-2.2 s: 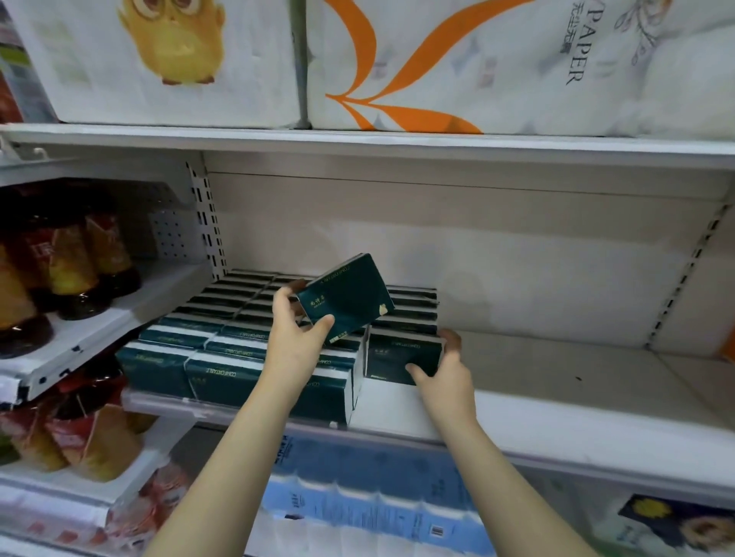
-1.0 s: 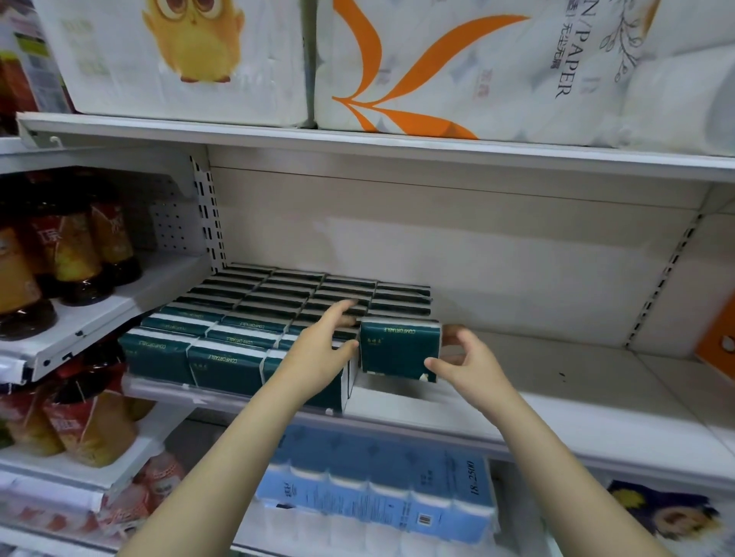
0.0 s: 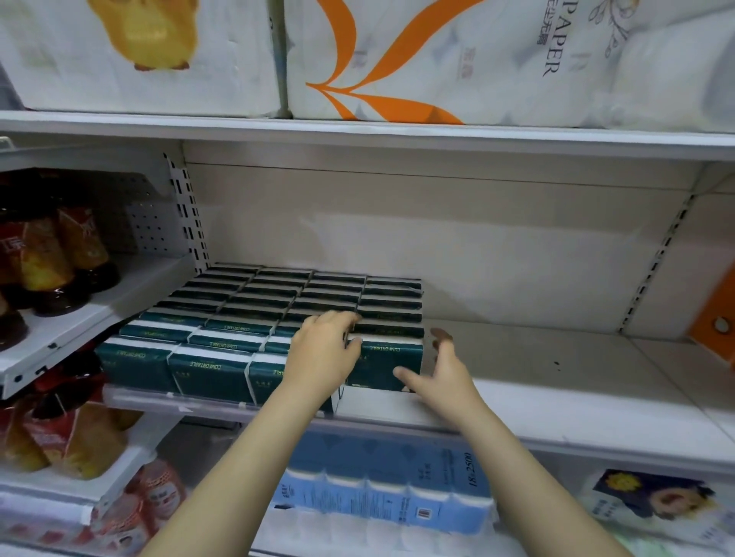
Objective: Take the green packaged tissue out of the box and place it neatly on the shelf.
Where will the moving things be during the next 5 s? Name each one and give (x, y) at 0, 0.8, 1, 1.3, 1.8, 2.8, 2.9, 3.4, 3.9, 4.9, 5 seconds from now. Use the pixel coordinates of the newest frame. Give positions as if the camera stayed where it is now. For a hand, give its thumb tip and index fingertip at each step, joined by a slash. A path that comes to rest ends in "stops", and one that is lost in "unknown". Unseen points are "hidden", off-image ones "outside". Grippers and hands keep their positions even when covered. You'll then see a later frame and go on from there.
green tissue pack: hidden hidden outside outside outside outside outside outside outside (409, 498) (401, 481)
green tissue pack: hidden hidden hidden hidden outside outside outside outside outside (294, 547) (290, 537)
left hand: (358, 332)/(359, 310) (246, 482)/(250, 430) (246, 539)/(247, 495) outside outside outside outside outside outside outside/(268, 508) outside/(256, 479)
right hand: (396, 369)/(429, 331) (333, 461)/(320, 440) (324, 515)/(304, 506) outside outside outside outside outside outside (417, 506)/(410, 490) (417, 484)/(406, 476)

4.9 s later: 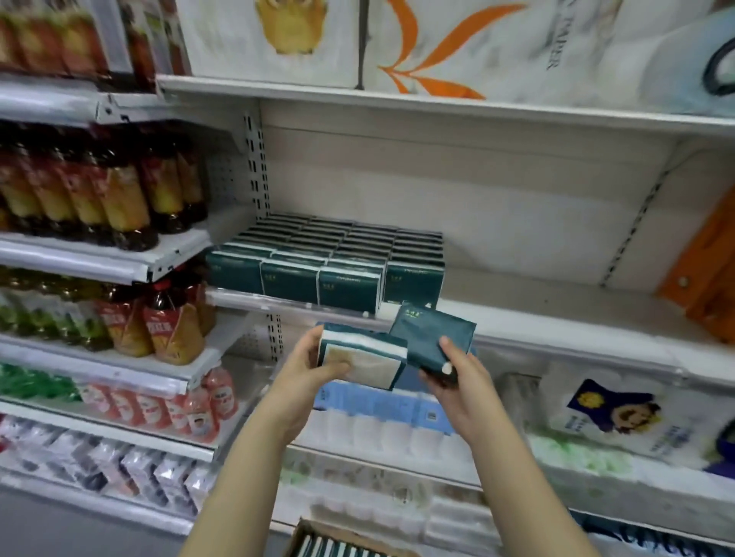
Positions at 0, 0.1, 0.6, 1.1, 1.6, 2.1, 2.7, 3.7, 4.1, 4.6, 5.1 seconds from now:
green tissue pack: (433, 339) (429, 326) (410, 296) (420, 282) (439, 278) (410, 289) (412, 270) stops
green tissue pack: (362, 357) (361, 346) (364, 311) (379, 304) (351, 249) (353, 248) (381, 243) (413, 292) (410, 295) stops
left hand: (350, 371)/(345, 337) (352, 350)/(339, 318) (353, 329)/(369, 303) (361, 273)/(356, 274) (342, 266)/(329, 256) (345, 267)/(339, 245) (376, 264)/(358, 239) (383, 310)/(391, 271) (374, 325)/(380, 283) (384, 284)/(375, 248) (335, 339)/(327, 311)
right hand: (438, 342)/(433, 339) (439, 328)/(432, 326) (425, 296)/(406, 305) (436, 282)/(424, 283) (449, 288)/(454, 275) (422, 291)/(444, 273) (405, 250)/(405, 245) (423, 299)/(427, 265) (416, 305)/(437, 258) (432, 282)/(457, 264) (377, 343)/(382, 325)

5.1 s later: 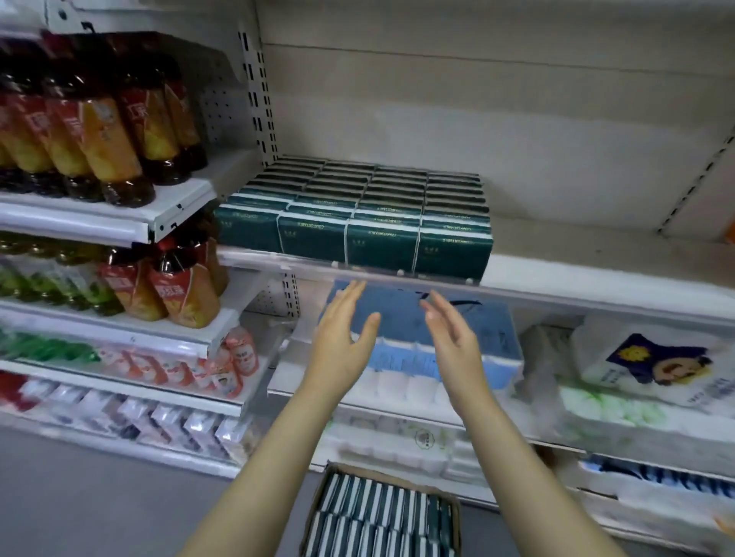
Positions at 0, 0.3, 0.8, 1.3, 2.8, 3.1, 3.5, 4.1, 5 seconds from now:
green tissue pack: hidden hidden hidden outside outside outside outside (329, 494) (363, 304)
green tissue pack: hidden hidden hidden outside outside outside outside (374, 467) (440, 300)
left hand: (376, 311)/(364, 277) (355, 394)/(348, 371) (366, 556)/(363, 550) outside outside outside outside (301, 505)/(306, 500) (332, 310)/(340, 309)
right hand: (425, 313)/(426, 292) (405, 396)/(400, 385) (411, 535)/(412, 539) outside outside outside outside (386, 452)/(384, 449) (448, 298)/(450, 285)

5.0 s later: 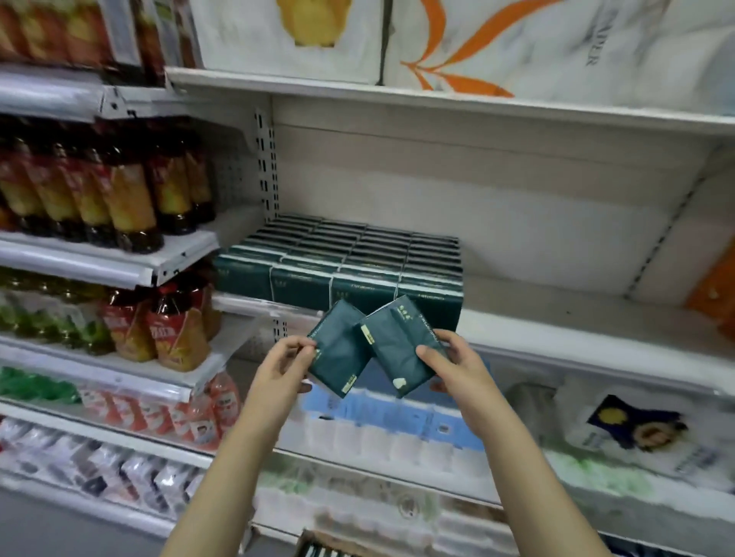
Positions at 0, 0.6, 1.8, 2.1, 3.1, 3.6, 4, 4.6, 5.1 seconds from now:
green tissue pack: (339, 347) (420, 239) (456, 211) (466, 212) (486, 261) stops
green tissue pack: (403, 345) (507, 258) (484, 253) (487, 242) stops
left hand: (310, 351)/(317, 350) (402, 240)/(388, 219) (440, 212)/(428, 198) (446, 216)/(437, 199) (448, 227)/(443, 212) (453, 235)/(447, 246) (447, 233)/(446, 227) (404, 254)/(399, 235) (341, 392)/(335, 373)
right hand: (418, 345)/(421, 333) (527, 268)/(538, 256) (496, 273)/(500, 259) (500, 267)/(509, 257) (496, 276)/(500, 262) (491, 275)/(504, 257) (509, 255)/(532, 256) (473, 253)/(478, 233) (387, 402)/(378, 388)

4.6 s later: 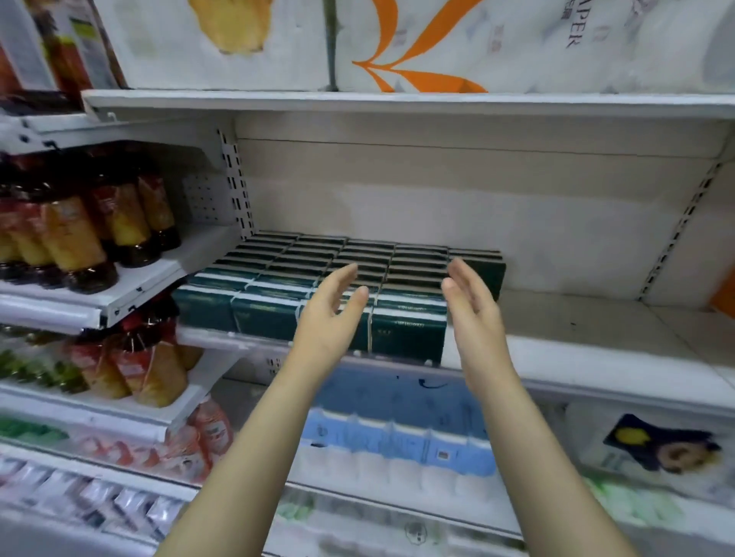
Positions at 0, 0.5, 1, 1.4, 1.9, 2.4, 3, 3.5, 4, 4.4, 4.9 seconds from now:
green tissue pack: hidden hidden hidden outside outside outside outside outside outside outside (388, 448)
green tissue pack: hidden hidden hidden outside outside outside outside outside outside outside (302, 520)
left hand: (365, 287)/(359, 262) (302, 449)/(298, 425) outside outside outside outside outside outside outside outside (271, 509)/(265, 487)
right hand: (444, 281)/(451, 255) (355, 460)/(346, 440) outside outside outside outside outside outside outside outside (419, 451)/(419, 433)

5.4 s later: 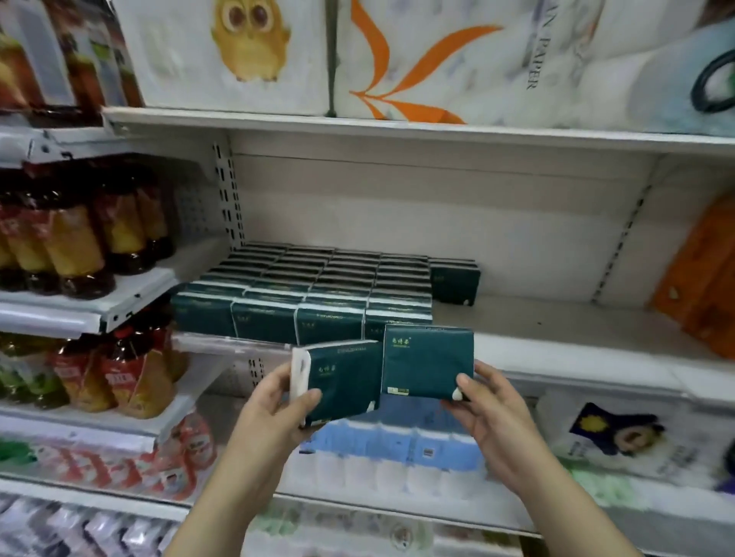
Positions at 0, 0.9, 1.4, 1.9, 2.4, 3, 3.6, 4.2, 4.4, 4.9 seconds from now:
green tissue pack: (427, 362) (497, 252) (479, 247) (482, 240) (490, 230) stops
green tissue pack: (338, 381) (415, 250) (410, 254) (412, 254) (413, 253) (427, 254) (458, 300) (454, 302) (453, 304) (456, 292)
left hand: (315, 395)/(312, 365) (395, 252)/(387, 246) (393, 257)/(384, 250) (394, 256)/(384, 249) (396, 255)/(386, 248) (401, 248)/(385, 237) (403, 259)/(397, 253) (403, 259)/(398, 255) (401, 260)/(398, 257) (373, 243)/(374, 235)
right hand: (460, 384)/(453, 364) (489, 301)/(496, 292) (471, 301)/(472, 294) (470, 301)/(467, 291) (475, 294)/(481, 283) (453, 259)/(450, 253) (476, 310)/(482, 298) (464, 309)/(474, 295) (461, 310)/(469, 296) (467, 256)/(477, 243)

